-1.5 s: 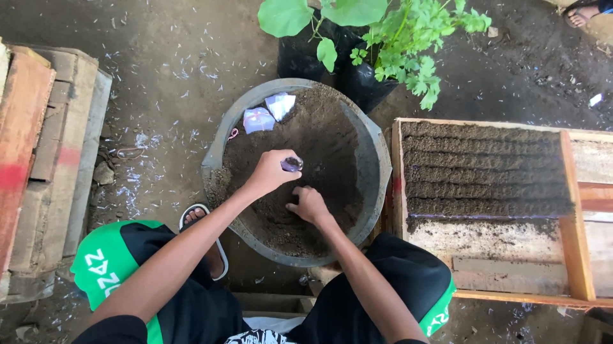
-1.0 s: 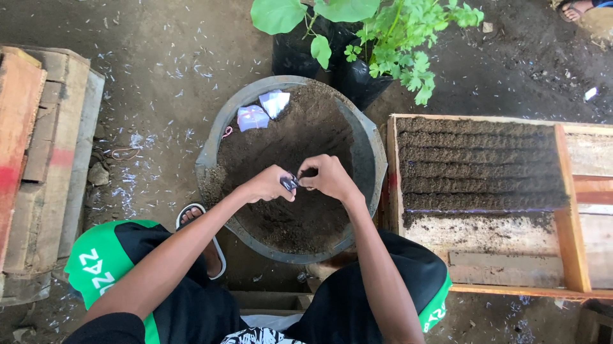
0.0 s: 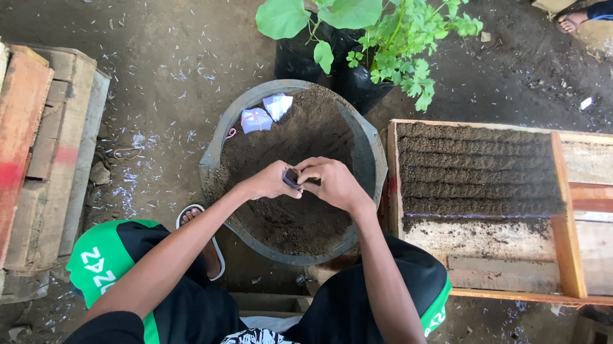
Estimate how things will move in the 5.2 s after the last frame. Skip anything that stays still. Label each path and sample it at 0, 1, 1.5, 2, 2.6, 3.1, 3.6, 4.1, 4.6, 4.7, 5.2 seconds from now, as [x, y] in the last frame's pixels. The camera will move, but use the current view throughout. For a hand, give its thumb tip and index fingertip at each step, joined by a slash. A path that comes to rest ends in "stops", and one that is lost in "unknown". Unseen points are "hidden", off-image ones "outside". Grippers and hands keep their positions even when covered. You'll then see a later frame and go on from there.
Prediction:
small plastic seedling bag: [291, 178] [284, 164] [284, 174] [288, 174] [291, 186] [445, 199] [418, 219] [412, 224] stops
left hand: [304, 199]/[292, 190] [292, 174]/[294, 166] [286, 184]/[284, 180] [298, 189]/[297, 181] [286, 194]/[299, 180] [308, 163]/[314, 143] [306, 169]/[308, 153] [292, 140]/[288, 131] [280, 105]/[267, 89] [276, 103]/[267, 92] [257, 97]/[256, 101]
right hand: [304, 184]/[298, 185] [285, 212]/[282, 200] [292, 176]/[288, 165] [305, 183]/[298, 160] [294, 197]/[293, 184] [434, 204]/[444, 200] [415, 225]/[421, 224] [436, 221]/[441, 211] [343, 150]/[341, 143] [344, 150]/[342, 142] [352, 143]/[348, 142]

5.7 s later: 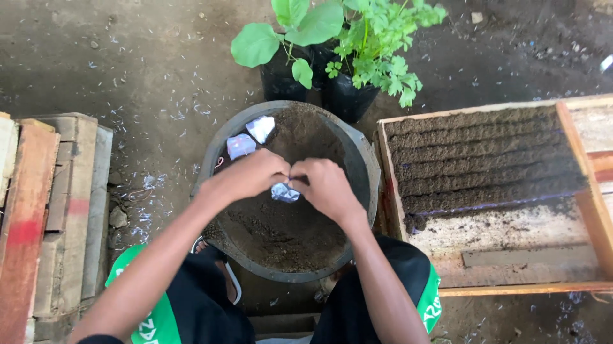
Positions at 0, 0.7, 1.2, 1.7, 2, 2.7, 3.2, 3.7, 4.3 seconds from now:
small plastic seedling bag: [284, 192] [280, 173] [291, 162] [286, 167] [291, 165] [292, 159] [289, 165] [290, 160] [290, 175]
left hand: [285, 181]/[283, 188] [281, 162]/[281, 176] [290, 174]/[287, 171] [283, 172]/[279, 180] [284, 170]/[281, 180] [294, 168]/[291, 166] [282, 161]/[290, 166] [284, 164]/[286, 169] [287, 175]/[290, 176]
right hand: [294, 184]/[291, 183] [283, 169]/[284, 184] [290, 172]/[295, 177] [295, 168]/[295, 172] [299, 171]/[303, 170] [298, 170]/[296, 167] [295, 170]/[294, 171] [293, 170]/[293, 173] [298, 180]/[297, 179]

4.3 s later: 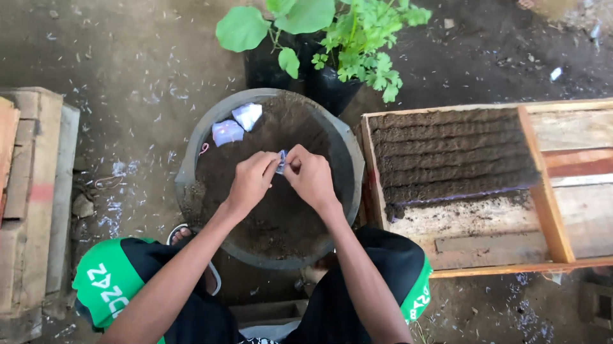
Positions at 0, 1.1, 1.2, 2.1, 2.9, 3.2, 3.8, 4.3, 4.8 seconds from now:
small plastic seedling bag: [282, 162] [266, 177] [272, 179] [271, 174] [267, 178] [266, 168] [268, 172] [272, 179] [270, 174]
left hand: [278, 162]/[281, 163] [262, 172]/[259, 178] [268, 175]/[265, 182] [270, 167]/[275, 168] [280, 183]/[270, 186] [281, 170]/[279, 167] [275, 176]/[276, 171] [277, 187]/[274, 185] [283, 174]/[275, 183]
right hand: [290, 167]/[289, 166] [282, 191]/[279, 184] [280, 183]/[278, 179] [279, 180]/[277, 176] [268, 176]/[269, 174] [282, 175]/[287, 171] [275, 211]/[273, 200] [280, 170]/[273, 163] [273, 176]/[274, 166]

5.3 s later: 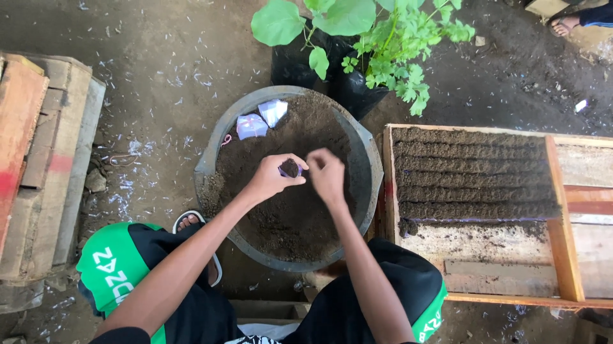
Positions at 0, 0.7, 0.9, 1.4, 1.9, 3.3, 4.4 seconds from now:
small plastic seedling bag: [290, 169] [284, 172] [284, 176] [289, 175] [289, 185] [419, 228] [419, 228]
left hand: [306, 178]/[306, 165] [285, 179]/[285, 175] [285, 185]/[285, 181] [290, 186]/[297, 172] [283, 193]/[295, 168] [303, 204]/[306, 190] [289, 192]/[289, 174]
right hand: [310, 160]/[307, 158] [292, 203]/[289, 193] [302, 180]/[296, 177] [304, 185]/[296, 156] [291, 194]/[289, 181] [433, 225]/[441, 213] [291, 99]/[291, 107]

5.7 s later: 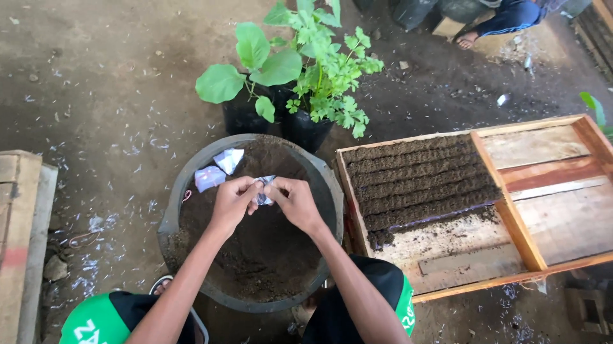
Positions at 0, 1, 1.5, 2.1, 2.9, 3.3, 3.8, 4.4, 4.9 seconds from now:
small plastic seedling bag: [264, 190] [263, 189] [261, 185] [261, 197] [245, 203] [255, 210] [262, 211] [257, 209] [259, 216]
left hand: [259, 183]/[263, 192] [260, 193]/[264, 196] [251, 191]/[253, 195] [256, 197]/[260, 195] [239, 196]/[243, 196] [252, 204]/[253, 210] [262, 208]/[265, 208] [255, 200]/[261, 198] [274, 221]/[271, 213]
right hand: [261, 187]/[266, 201] [272, 184]/[270, 193] [270, 193]/[276, 195] [265, 199]/[269, 195] [244, 244]/[248, 228] [265, 228]/[263, 220] [269, 203]/[263, 197] [263, 214]/[261, 207] [257, 209]/[258, 205]

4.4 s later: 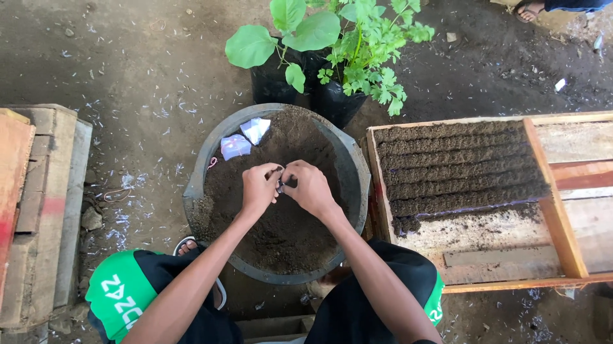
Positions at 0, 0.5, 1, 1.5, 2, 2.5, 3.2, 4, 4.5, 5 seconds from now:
small plastic seedling bag: [281, 183] [282, 190] [277, 184] [279, 190] [274, 193] [277, 193] [269, 187] [273, 191] [277, 195] [317, 186]
left hand: [279, 173]/[285, 172] [297, 197]/[294, 188] [287, 193]/[285, 188] [289, 194]/[289, 188] [277, 205]/[271, 205] [283, 206]/[276, 205] [278, 200]/[276, 195] [277, 200]/[280, 190] [275, 202]/[283, 174] [280, 200]/[286, 188]
right hand: [286, 188]/[285, 181] [281, 183]/[282, 179] [284, 175]/[283, 171] [266, 224]/[277, 204] [290, 205]/[285, 198] [283, 190]/[275, 185] [268, 231]/[277, 215] [281, 191]/[274, 180] [283, 207]/[275, 190] [321, 190]/[324, 186]

